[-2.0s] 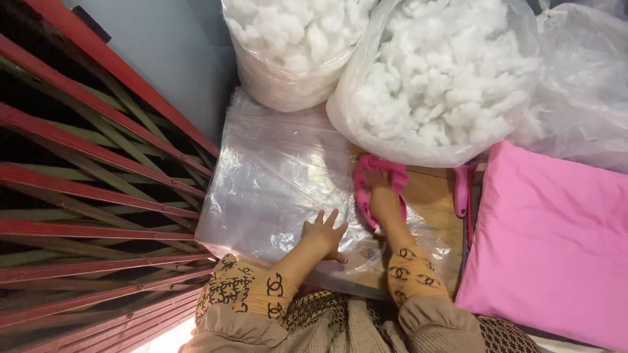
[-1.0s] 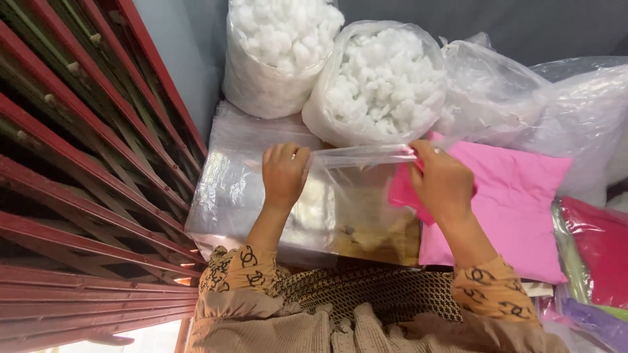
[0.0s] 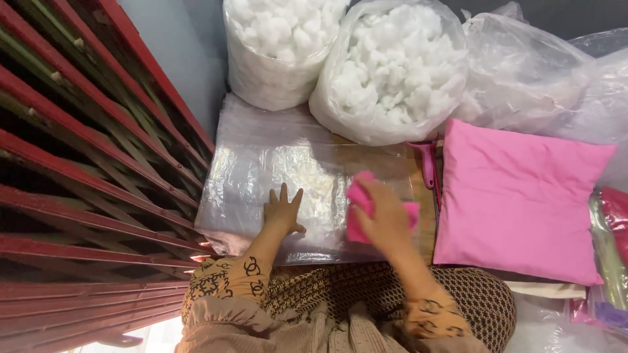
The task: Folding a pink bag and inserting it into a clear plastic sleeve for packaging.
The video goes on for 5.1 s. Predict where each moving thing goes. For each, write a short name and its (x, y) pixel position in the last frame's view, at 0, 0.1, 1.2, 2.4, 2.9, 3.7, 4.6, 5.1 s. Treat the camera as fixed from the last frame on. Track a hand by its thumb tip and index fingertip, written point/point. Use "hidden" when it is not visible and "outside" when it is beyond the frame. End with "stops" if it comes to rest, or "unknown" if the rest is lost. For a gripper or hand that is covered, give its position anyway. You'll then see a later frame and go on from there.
small bright pink cloth: (371, 211) (344, 210) (322, 215) (388, 232) (400, 201) (353, 173) (379, 192) (376, 191)
left hand: (305, 231)/(300, 191) (302, 233)/(299, 193) (297, 228)/(295, 187) (317, 208)/(301, 188) (331, 205)/(310, 189) (320, 204)/(299, 189) (325, 203)/(297, 192) (321, 207)/(305, 196)
right hand: (353, 209)/(356, 183) (325, 221)/(325, 194) (319, 239)/(312, 219) (377, 251)/(380, 233) (380, 216)/(388, 207) (339, 188)/(346, 174) (377, 196)/(381, 189) (378, 197)/(386, 191)

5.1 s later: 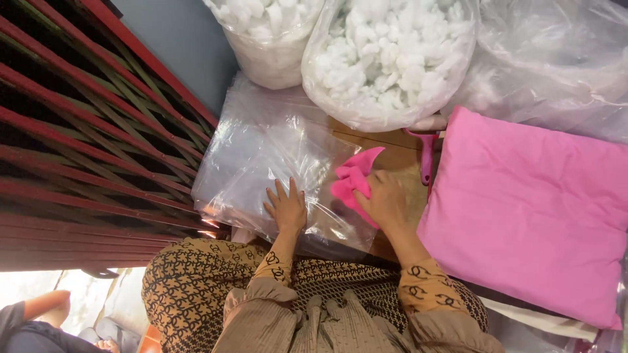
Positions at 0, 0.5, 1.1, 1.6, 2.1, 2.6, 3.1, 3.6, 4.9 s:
small bright pink cloth: (356, 184) (359, 325) (332, 269) (365, 105) (386, 286) (382, 271) (341, 220) (329, 208) (327, 145)
clear plastic sleeve: (309, 186) (320, 218) (298, 220) (316, 163) (325, 204) (328, 193) (322, 189) (312, 199) (330, 193)
left hand: (303, 193)/(291, 180) (255, 192)/(252, 150) (312, 233)/(306, 200) (251, 147)/(258, 142) (238, 227)/(248, 230) (274, 242)/(274, 222) (296, 217)/(284, 197) (298, 218)/(284, 196) (276, 202)/(256, 184)
right hand: (357, 191)/(367, 186) outside (361, 271)/(349, 266) (410, 92)/(403, 84) (414, 294)/(402, 292) (408, 268)/(405, 261) (300, 240)/(296, 217) (292, 222)/(300, 204) (305, 145)/(318, 139)

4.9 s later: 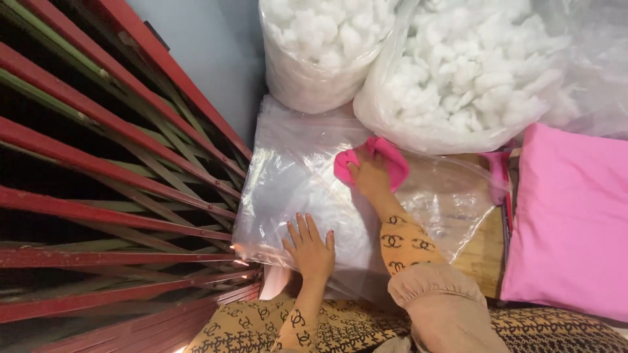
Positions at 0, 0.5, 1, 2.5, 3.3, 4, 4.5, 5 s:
small bright pink cloth: (372, 163) (483, 212) (427, 243) (387, 197) (357, 158) (392, 225) (419, 250) (429, 254)
clear plastic sleeve: (388, 216) (365, 223) (386, 224) (372, 222) (375, 218) (370, 226) (376, 228) (380, 215)
left hand: (332, 234)/(306, 216) (311, 226)/(297, 205) (385, 259)/(369, 234) (352, 233)/(329, 212) (351, 231)/(328, 211) (344, 240)/(328, 213) (355, 229)/(328, 211) (380, 176)/(354, 157)
right hand: (349, 165)/(359, 157) (499, 200)/(499, 187) (395, 265)/(392, 245) (372, 203)/(377, 188) (351, 159)/(353, 145) (385, 247)/(388, 225) (414, 266)/(412, 247) (431, 280)/(423, 256)

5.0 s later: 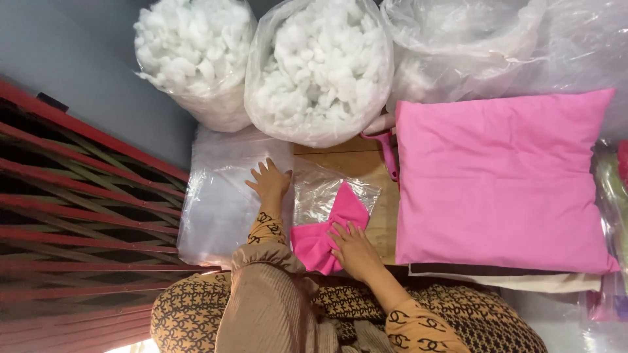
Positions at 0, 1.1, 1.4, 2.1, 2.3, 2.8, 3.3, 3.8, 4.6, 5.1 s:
small bright pink cloth: (331, 230) (346, 248) (319, 226) (296, 208) (360, 165) (346, 199) (356, 232) (356, 183) (315, 228) (318, 227)
clear plastic sleeve: (299, 206) (306, 148) (278, 178) (273, 215) (284, 211) (272, 215) (274, 211) (276, 209) (283, 209) (286, 204)
left hand: (290, 171)/(267, 160) (175, 126)/(180, 124) (182, 191)/(184, 191) (278, 229)/(263, 213) (279, 228)/(262, 213) (281, 228)/(264, 214) (277, 227)/(262, 213) (288, 226)/(276, 216) (278, 185)/(274, 177) (308, 171)/(312, 157)
right hand: (332, 253)/(328, 234) (356, 265)/(360, 224) (327, 230)/(328, 207) (279, 230)/(280, 210) (338, 173)/(350, 162) (329, 204)/(344, 188) (342, 239)/(354, 225) (341, 187)/(359, 176) (305, 253)/(306, 225) (307, 253)/(307, 228)

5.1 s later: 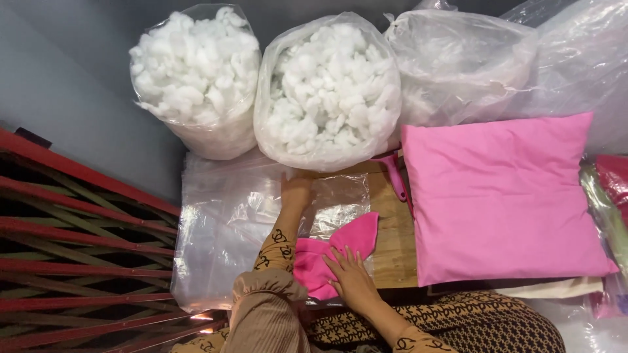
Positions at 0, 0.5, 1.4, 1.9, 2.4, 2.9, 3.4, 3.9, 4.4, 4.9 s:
small bright pink cloth: (334, 253) (347, 249) (306, 223) (324, 186) (357, 197) (377, 202) (305, 242) (361, 251) (365, 263) (383, 239)
clear plastic sleeve: (292, 230) (354, 168) (264, 242) (265, 243) (269, 248) (271, 234) (266, 237) (260, 241) stops
left hand: (313, 194)/(315, 180) (263, 164)/(281, 156) (250, 252)/(226, 244) (262, 254)/(240, 244) (268, 254)/(243, 245) (317, 230)/(302, 212) (268, 234)/(255, 224) (268, 247)/(254, 235) (283, 245)/(263, 234) (314, 251)/(292, 235)
right hand: (325, 282)/(322, 255) (347, 278)/(339, 259) (293, 239)/(297, 224) (312, 203)/(320, 197) (355, 212)/(359, 209) (396, 207)/(386, 198) (309, 242)/(313, 237) (351, 259)/(350, 240) (357, 290)/(350, 269) (376, 251)/(380, 244)

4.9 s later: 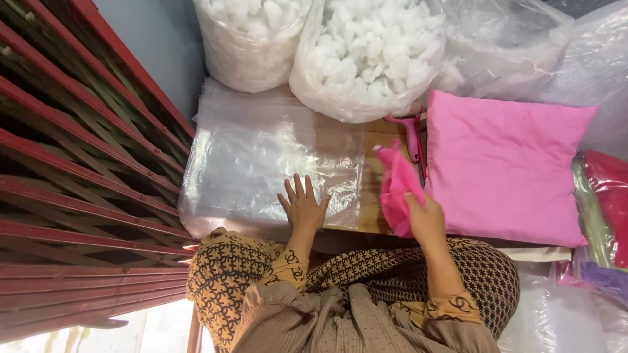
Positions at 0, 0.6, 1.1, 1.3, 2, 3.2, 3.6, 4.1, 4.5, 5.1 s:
small bright pink cloth: (400, 190) (356, 168) (345, 160) (387, 150) (399, 154) (390, 153) (390, 153) (402, 158) (414, 183) (414, 183)
clear plastic sleeve: (283, 169) (287, 165) (283, 168) (286, 167) (280, 167) (309, 173) (303, 170) (309, 185) (335, 196) (302, 179)
left hand: (328, 196)/(307, 178) (303, 195)/(284, 180) (333, 196)/(311, 178) (329, 194)/(308, 174) (341, 203)/(326, 178) (479, 213)/(473, 188) (348, 200)/(334, 185) (327, 193)/(325, 200) (272, 193)/(276, 195) (280, 253)/(288, 232)
right hand: (398, 195)/(398, 193) (336, 178)/(335, 168) (326, 166)/(324, 156) (372, 145)/(378, 149) (406, 156)/(404, 141) (501, 197)/(509, 180) (470, 200)/(471, 179) (389, 190)/(391, 156) (375, 149)/(369, 141) (394, 176)/(377, 169)

